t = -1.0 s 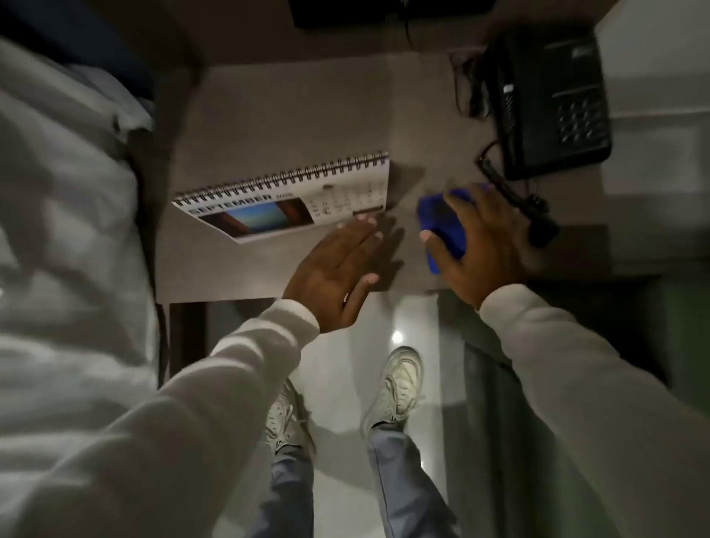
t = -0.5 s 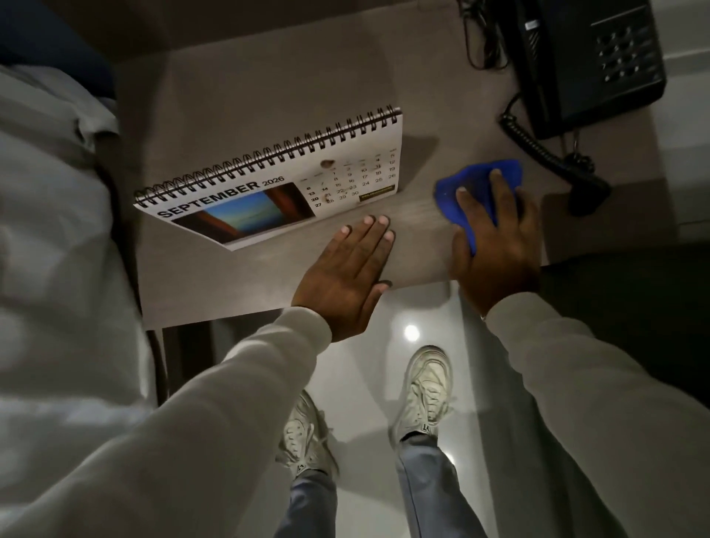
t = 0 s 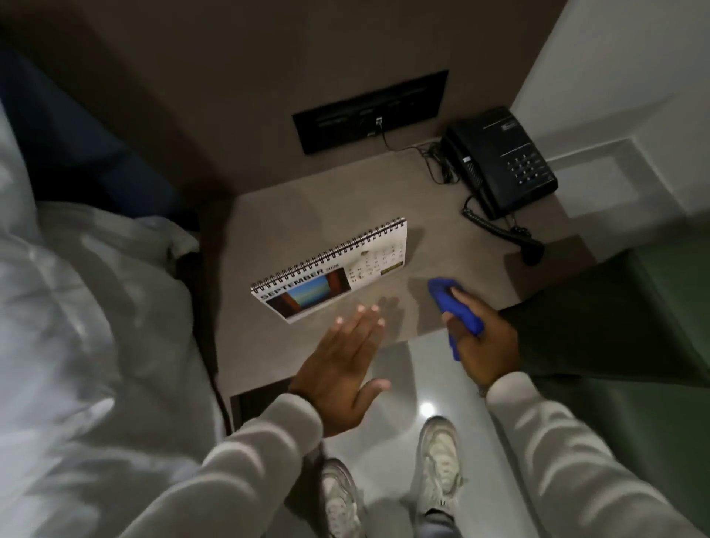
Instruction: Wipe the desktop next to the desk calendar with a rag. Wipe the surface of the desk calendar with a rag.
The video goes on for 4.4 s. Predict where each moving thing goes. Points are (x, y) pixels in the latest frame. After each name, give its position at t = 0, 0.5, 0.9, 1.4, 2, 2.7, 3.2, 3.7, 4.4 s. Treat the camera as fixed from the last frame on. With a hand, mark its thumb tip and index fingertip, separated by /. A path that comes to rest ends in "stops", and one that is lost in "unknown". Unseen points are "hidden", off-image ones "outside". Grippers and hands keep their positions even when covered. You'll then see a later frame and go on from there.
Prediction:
blue rag: (457, 313) (399, 288) (368, 278) (380, 264) (375, 269) (357, 272) (359, 291) (476, 262) (462, 255)
left hand: (386, 377)/(378, 320) (345, 282)/(337, 215) (338, 285)/(353, 224) (339, 288)/(352, 224) (340, 295)/(351, 224) (339, 290)/(353, 228) (336, 293)/(351, 227) (384, 327)/(379, 267) (384, 336)/(354, 304)
right hand: (448, 319)/(453, 290) (399, 287)/(420, 266) (349, 286)/(377, 267) (363, 269)/(389, 250) (354, 280)/(382, 262) (341, 288)/(363, 267) (359, 295)/(373, 279) (477, 274)/(476, 247) (435, 269)/(462, 230)

